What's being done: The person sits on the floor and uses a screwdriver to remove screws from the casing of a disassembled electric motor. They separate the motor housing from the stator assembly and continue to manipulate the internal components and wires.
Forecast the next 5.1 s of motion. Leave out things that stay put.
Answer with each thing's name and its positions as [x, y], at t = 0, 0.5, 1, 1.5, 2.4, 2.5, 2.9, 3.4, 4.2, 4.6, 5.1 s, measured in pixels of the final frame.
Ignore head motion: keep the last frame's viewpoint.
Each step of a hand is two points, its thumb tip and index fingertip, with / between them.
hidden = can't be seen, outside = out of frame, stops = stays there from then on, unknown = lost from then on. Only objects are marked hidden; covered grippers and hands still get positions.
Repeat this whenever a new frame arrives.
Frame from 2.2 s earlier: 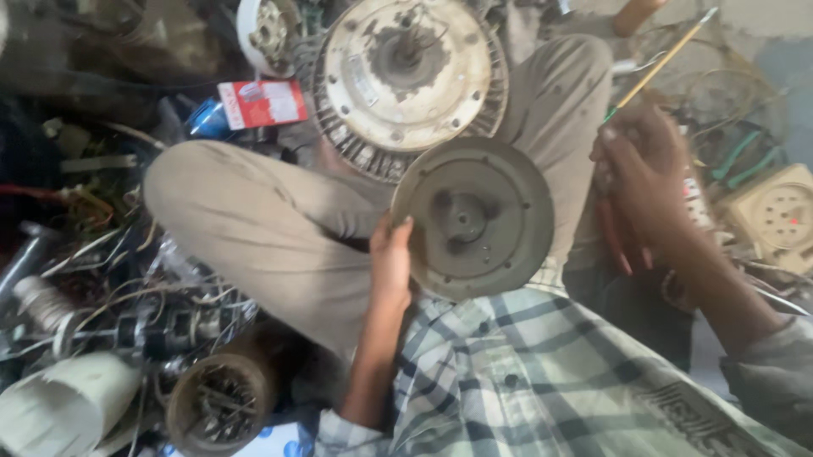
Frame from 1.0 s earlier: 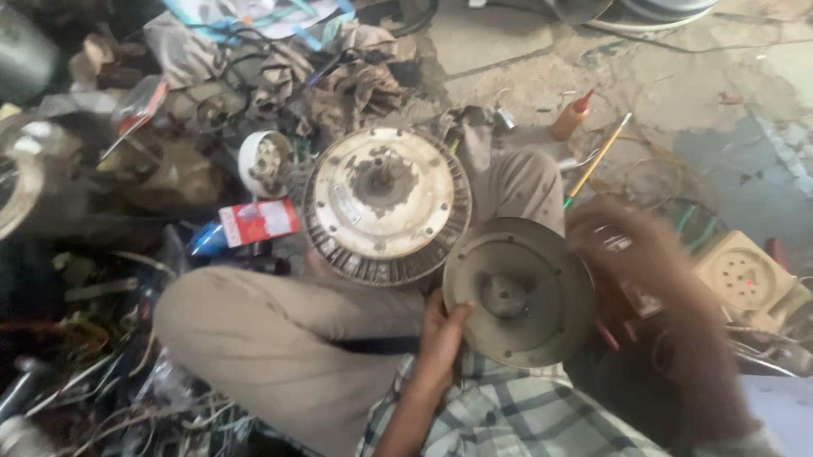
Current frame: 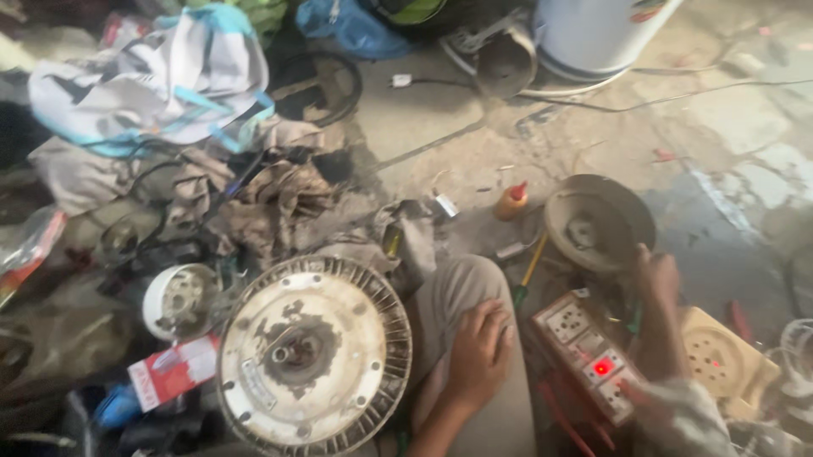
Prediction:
gray metal bowl-shaped cover: [600, 225] [607, 209] stops
small silver capacitor: [446, 206] [446, 206] [446, 206] [446, 206] [446, 206] [446, 206] [446, 206] [446, 206] [446, 206] [446, 206] [527, 230]
small dirty cloth rag: [414, 228] [432, 210] [425, 205] [418, 202] [422, 197] [433, 203] [433, 203] [435, 205] [422, 187] stops
left hand: [506, 333]/[504, 313] [509, 324]/[513, 309] [506, 315]/[505, 305] [504, 318]/[507, 303] [506, 332]/[506, 304] [504, 336]/[506, 307] [505, 318]/[504, 307] [503, 327]/[511, 302] [510, 311]/[513, 302] stops
right hand: [642, 244]/[654, 254] [460, 188]/[455, 175] [451, 220]/[452, 201] [439, 220]/[447, 218] [428, 175]/[434, 171] [456, 167]/[457, 164] [472, 178]/[466, 175] [453, 199]/[442, 187] [635, 213]/[630, 197] [476, 218]/[477, 206] [541, 223]/[537, 202]

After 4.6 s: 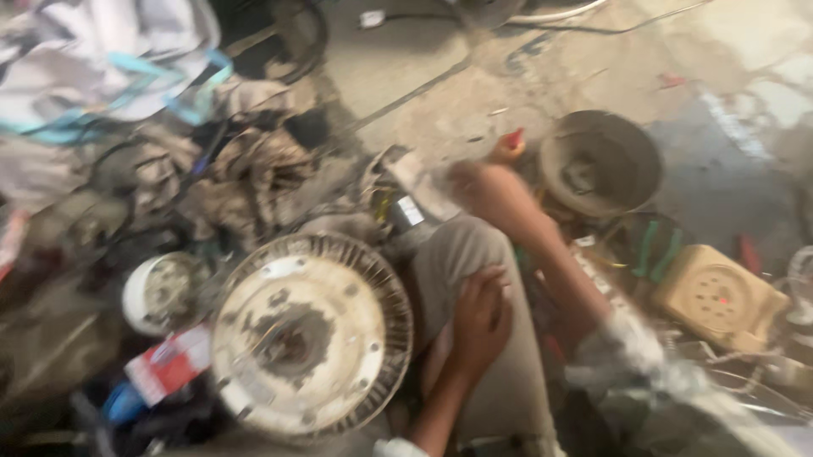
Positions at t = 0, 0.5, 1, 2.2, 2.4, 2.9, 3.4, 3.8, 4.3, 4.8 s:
round white motor with shaft: [300, 343] [300, 343] [300, 343] [300, 343] [294, 332] [324, 314] [328, 314] [330, 313] [329, 313] [329, 322]
round ribbed plastic grille: [311, 338] [311, 338] [311, 338] [311, 338] [313, 332] [336, 315] [338, 315] [341, 313] [340, 313] [342, 323]
short green and yellow screwdriver: hidden hidden hidden [470, 410] [473, 353] [362, 286] [329, 295] [320, 302] [290, 332] [281, 311]
small silver capacitor: [409, 211] [523, 203] [595, 170] stops
left hand: [506, 296]/[507, 277] [512, 296]/[514, 286] [509, 297]/[511, 284] outside/[337, 435] [203, 393]/[179, 373] [226, 308]/[232, 281] [231, 305]/[234, 279] [230, 304]/[234, 279] [227, 305]/[231, 279] [235, 306]/[234, 280]
right hand: [467, 194]/[467, 180] [537, 194]/[531, 171] [632, 203]/[638, 190] [475, 372]/[471, 359] [510, 284]/[488, 274] [438, 211]/[396, 252] [371, 243]/[357, 250] [356, 254]/[348, 260] [302, 278]/[299, 265] [303, 251]/[318, 263]

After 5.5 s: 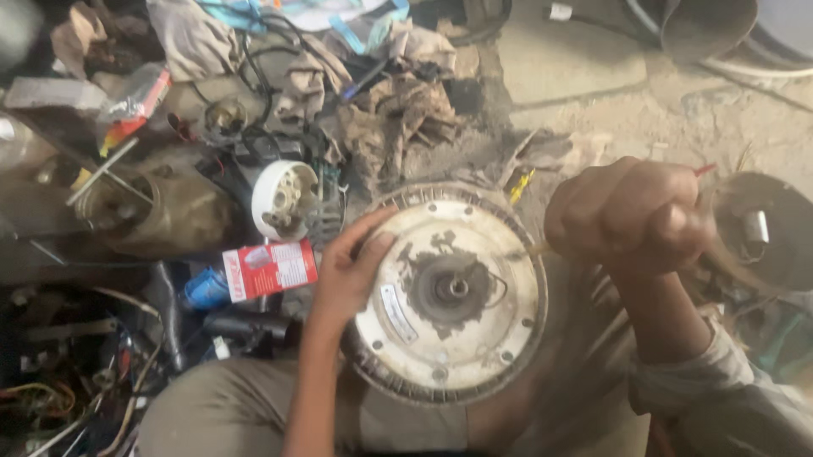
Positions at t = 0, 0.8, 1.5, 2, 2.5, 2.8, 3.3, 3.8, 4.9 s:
round white motor with shaft: [445, 294] [442, 283] [441, 279] [449, 277] [453, 285] [458, 280] [450, 286] [443, 269] [440, 273]
round ribbed plastic grille: [446, 294] [447, 301] [446, 296] [451, 293] [451, 287] [451, 274] [448, 286] [444, 285] [449, 296]
short green and yellow screwdriver: [546, 245] [592, 214] [592, 218] [558, 218] [556, 223] [561, 213] [575, 208] [587, 204] [518, 149]
left hand: [391, 237]/[392, 212] [370, 289]/[368, 269] [362, 284]/[360, 265] [371, 252]/[366, 232] [375, 255]/[370, 232] [377, 251]/[370, 229] [374, 251]/[370, 227] [354, 242]/[364, 223] [374, 247]/[370, 224]
right hand: [662, 203]/[623, 235] [751, 171]/[700, 182] [752, 189]/[691, 187] [661, 181]/[606, 180] [650, 139]/[609, 171] [666, 133]/[610, 194] [613, 217]/[590, 258] [741, 138]/[675, 182] [639, 255]/[658, 248]

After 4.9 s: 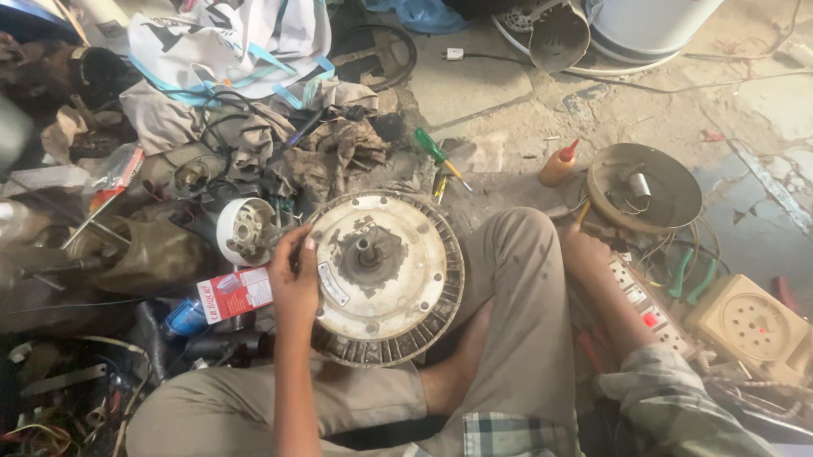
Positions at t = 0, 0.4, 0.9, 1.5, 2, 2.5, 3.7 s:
long green and yellow screwdriver: [581, 217] [605, 240] [601, 119] [497, 116] [489, 129] [485, 116] [453, 122]
left hand: [312, 245]/[308, 228] [312, 245]/[308, 229] [310, 249]/[307, 232] [316, 248]/[312, 231] [429, 216]/[444, 204] [435, 214]/[447, 206] [442, 223]/[456, 211]
right hand: [559, 236]/[575, 228] [625, 267]/[638, 247] [708, 20]/[649, 58] outside/[598, 56] outside/[579, 32] outside outside

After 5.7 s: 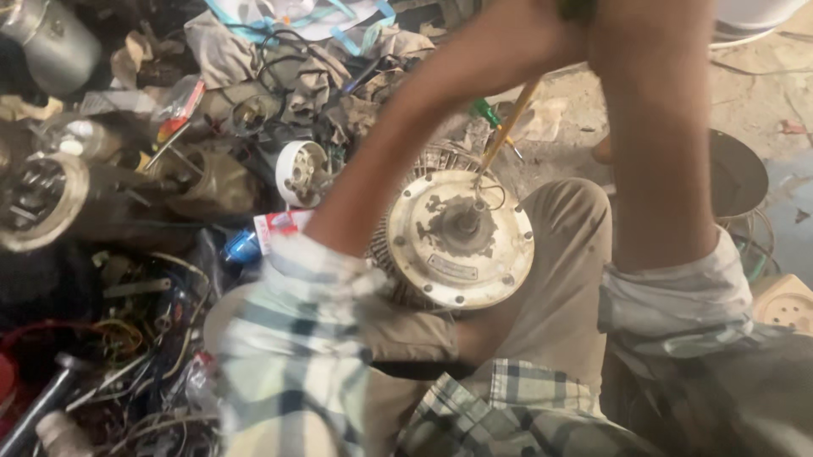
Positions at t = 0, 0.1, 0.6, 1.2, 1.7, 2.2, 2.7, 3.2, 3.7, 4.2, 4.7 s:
round white motor with shaft: [460, 239] [460, 239] [460, 228] [483, 361] [473, 346] [464, 348] stops
long green and yellow screwdriver: [523, 99] [529, 78] [550, 65] [583, 232] [526, 259] [509, 243] [508, 212] [541, 187] [528, 205] [534, 189] [540, 172]
left hand: [593, 57]/[594, 26] [515, 140]/[490, 46] [472, 207]/[441, 157] [510, 339]/[463, 296] [504, 345]/[460, 303] [524, 239]/[528, 205] [545, 229]/[577, 203] [581, 199]/[609, 183] [601, 171]/[601, 173] [581, 162]/[585, 148] [548, 189]/[552, 161]
right hand: outside outside outside [699, 53]/[659, 100] [556, 101]/[526, 121] [555, 89]/[518, 124] [565, 83]/[530, 82] [618, 85]/[594, 73] [591, 62]/[583, 86] [587, 84]/[574, 106] [604, 80]/[593, 83]

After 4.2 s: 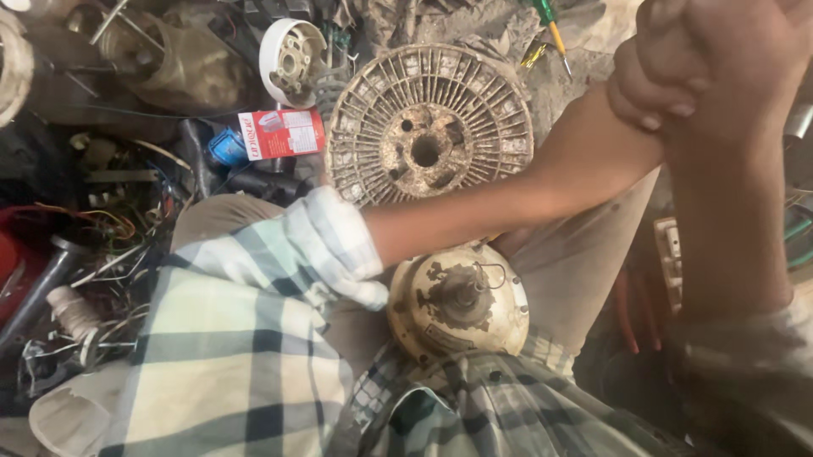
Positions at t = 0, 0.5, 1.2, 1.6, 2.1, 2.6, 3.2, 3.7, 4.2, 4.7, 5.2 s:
round white motor with shaft: [457, 305] [457, 305] [455, 319] [463, 323] [467, 326] [467, 343] [463, 349] [462, 357] [464, 358] [464, 368] [464, 368]
long green and yellow screwdriver: [580, 177] [595, 157] [537, 265] [555, 272] [538, 263] [550, 305] [522, 286] [538, 264] [548, 247] [555, 249] [554, 220]
left hand: [656, 143]/[666, 122] [599, 179]/[614, 138] [510, 301]/[500, 326] [491, 328]/[486, 347] [495, 336]/[492, 352] [492, 347]/[492, 357] [480, 338]/[490, 362] [466, 332]/[495, 349] [419, 322]/[458, 323] [480, 297]/[485, 258] [554, 269]/[526, 233]
right hand: [707, 25]/[673, 59] [753, 32]/[725, 32] [786, 137]/[663, 182] [758, 129]/[661, 155] [734, 154]/[639, 157] [767, 99]/[673, 183] [692, 99]/[593, 140] [699, 85]/[630, 136] [792, 104]/[685, 112] outside/[733, 101] [654, 227]/[620, 124]

